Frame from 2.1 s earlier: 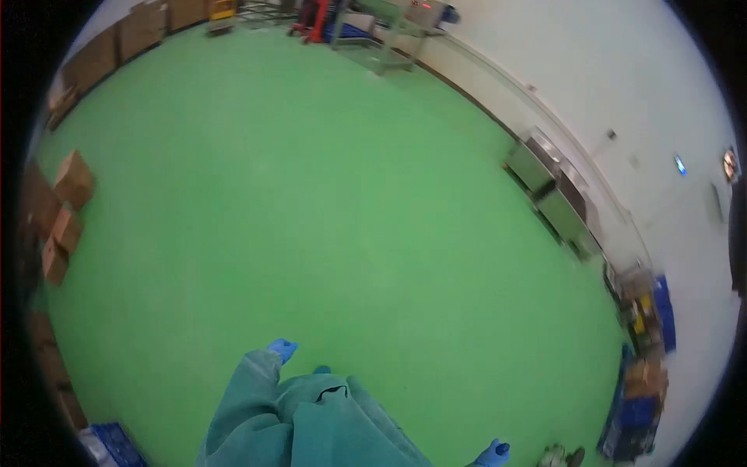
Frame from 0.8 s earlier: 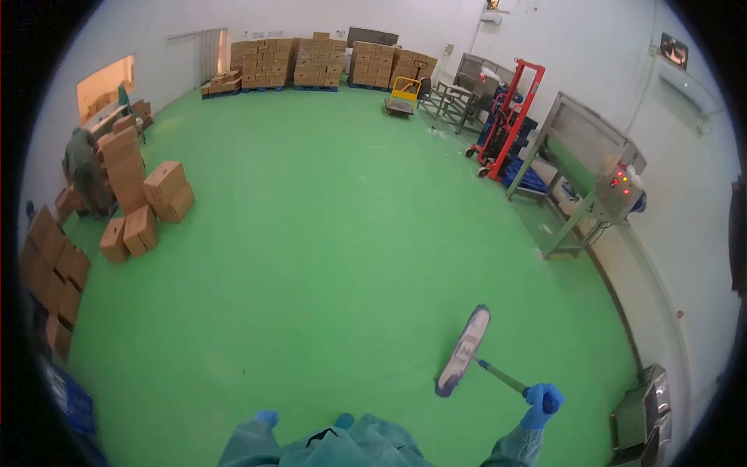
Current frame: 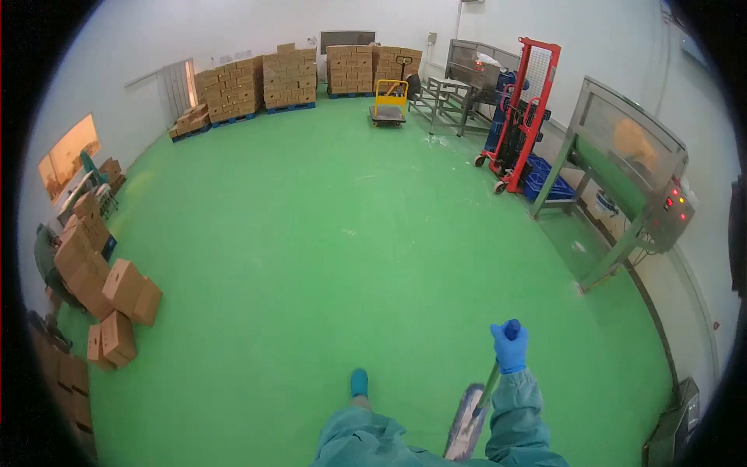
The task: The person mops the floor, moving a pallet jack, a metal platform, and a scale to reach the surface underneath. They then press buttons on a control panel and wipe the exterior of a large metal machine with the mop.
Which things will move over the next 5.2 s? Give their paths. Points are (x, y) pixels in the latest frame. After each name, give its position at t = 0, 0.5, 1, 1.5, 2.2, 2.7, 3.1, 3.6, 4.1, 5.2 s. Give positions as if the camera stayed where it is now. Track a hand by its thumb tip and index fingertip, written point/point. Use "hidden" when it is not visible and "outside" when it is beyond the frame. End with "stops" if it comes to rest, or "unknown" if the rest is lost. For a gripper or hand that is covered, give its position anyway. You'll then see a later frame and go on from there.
flat mop with long handle: (469, 423) (452, 262) (406, 174) (377, 111) (390, 104) (382, 88) (388, 82) (390, 80) (358, 87) (373, 90)
left hand: (289, 465)/outside (303, 252)/(302, 255) (293, 245)/(295, 250) (290, 171)/(289, 175) (308, 133)/(307, 137) (329, 125)/(328, 128) (352, 108)/(351, 110) (377, 99)/(378, 101) (332, 86)/(332, 88) (350, 97)/(352, 99)
right hand: (493, 328)/(501, 337) (440, 263)/(447, 264) (445, 147)/(446, 148) (411, 89)/(410, 91) (402, 112)/(402, 113) (398, 85)/(396, 86) (399, 80)/(399, 80) (385, 65)/(383, 66) (340, 59)/(338, 60) (354, 71)/(353, 72)

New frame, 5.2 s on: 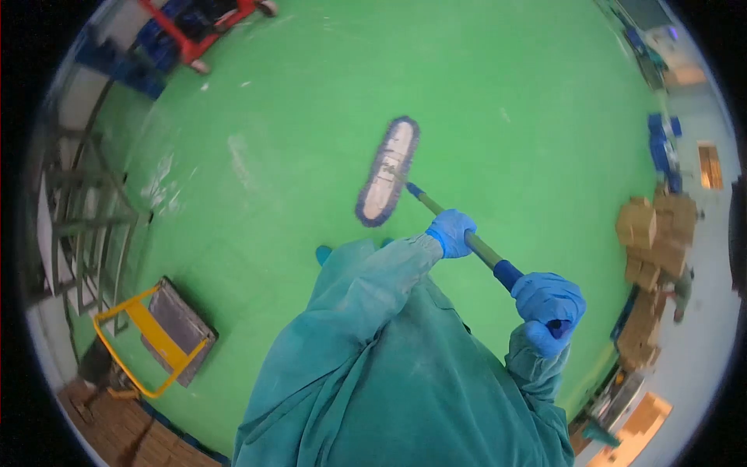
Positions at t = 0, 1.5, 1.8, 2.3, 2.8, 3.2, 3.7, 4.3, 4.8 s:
flat mop with long handle: (389, 170) (114, 302) (116, 314) (114, 307) (86, 280) (67, 244) (80, 245) (74, 263) (53, 258)
platform cart with yellow handle: (166, 333) (113, 375) (112, 386) (132, 388) (139, 381) (103, 374) stops
metal step platform: (88, 233) (88, 233) (88, 233) (88, 233) (88, 233) (88, 233) (49, 248) (43, 260) (42, 258)
left hand: (475, 242)/(461, 240) (138, 381)/(132, 389) (140, 375)/(143, 378) (183, 437)/(183, 437) (184, 419)/(187, 422) (80, 288)/(84, 285) (59, 247)/(67, 231) (50, 264)/(55, 247) (50, 271)/(52, 256)
right hand: (522, 324)/(532, 316) (42, 203)/(47, 208) (51, 242)/(55, 246) (53, 239)/(56, 244) (49, 216)/(50, 222) (49, 184)/(49, 188) (55, 245)/(58, 255) (56, 279)/(57, 288) (37, 220)/(38, 228)

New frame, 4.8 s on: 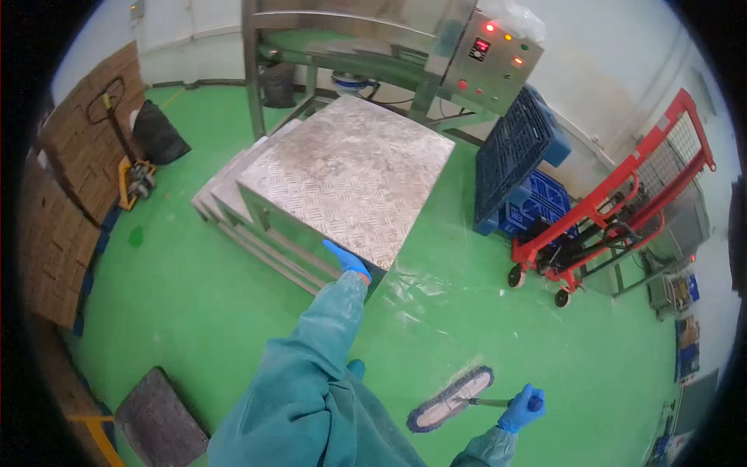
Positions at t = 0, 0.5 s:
flat mop with long handle: (451, 399) (512, 327)
metal step platform: (333, 193) (366, 179)
left hand: (325, 243)/(345, 231) (305, 228)/(325, 219)
right hand: (529, 388)/(521, 402) (545, 352)/(541, 364)

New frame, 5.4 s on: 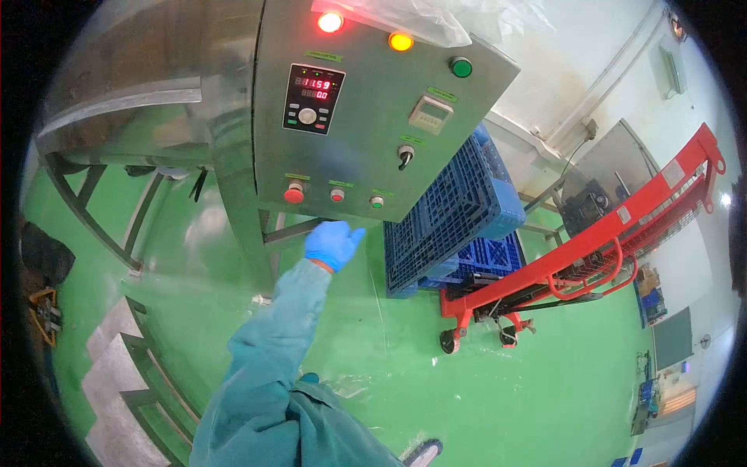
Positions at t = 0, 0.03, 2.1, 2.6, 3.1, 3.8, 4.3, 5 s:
flat mop with long handle: hidden hidden hidden hidden hidden (419, 466) (353, 436) (184, 400)

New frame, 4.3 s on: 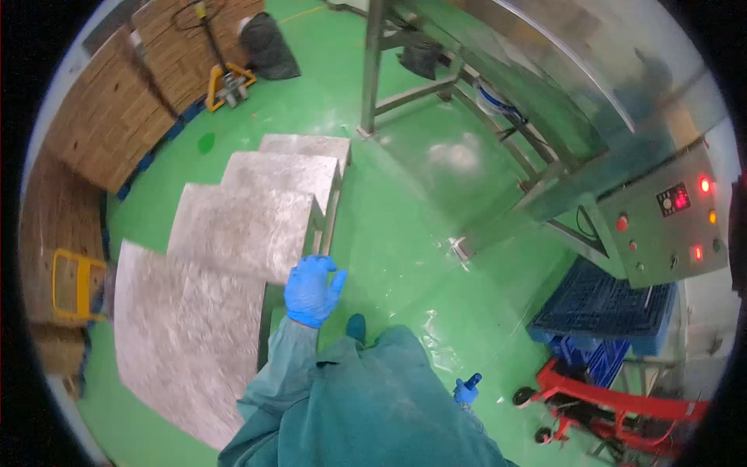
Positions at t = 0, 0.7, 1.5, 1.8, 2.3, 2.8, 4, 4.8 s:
flat mop with long handle: (472, 382) (516, 241) (481, 164) (487, 169) (477, 172) (472, 172) (270, 60) (222, 62)
left hand: (341, 274)/(330, 267) (354, 133)/(345, 134) (408, 9)/outside (415, 6)/outside (458, 14)/outside (471, 1)/outside (307, 92)/(323, 73) (230, 101)/(226, 102)
right hand: (459, 381)/(461, 387) (619, 268)/(621, 280) (576, 209)/(576, 218) (578, 228)/(577, 237) (581, 220)/(579, 221) (560, 183)/(563, 189) outside (210, 69)/(213, 70)

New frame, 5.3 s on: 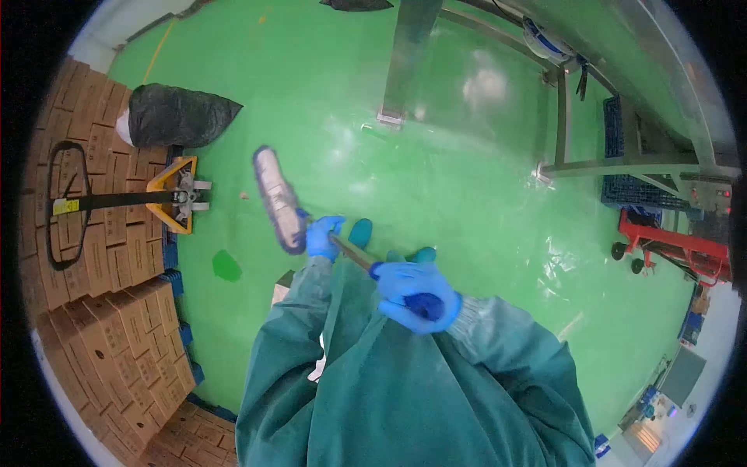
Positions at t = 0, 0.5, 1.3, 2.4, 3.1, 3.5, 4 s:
flat mop with long handle: (279, 200) (518, 224) (581, 278) (210, 78) (293, 56) (343, 99) (474, 148)
left hand: (337, 227)/(341, 222) (528, 272)/(526, 271) (329, 238)/(319, 238) (291, 135)/(289, 125) (325, 147)/(330, 146) (352, 209)/(343, 201) (455, 237)/(442, 231)
right hand: (389, 302)/(403, 304) (584, 366)/(590, 368) (588, 286)/(589, 300) (224, 107)/(240, 116) (298, 165)/(293, 169) (360, 244)/(357, 255) (525, 336)/(523, 344)

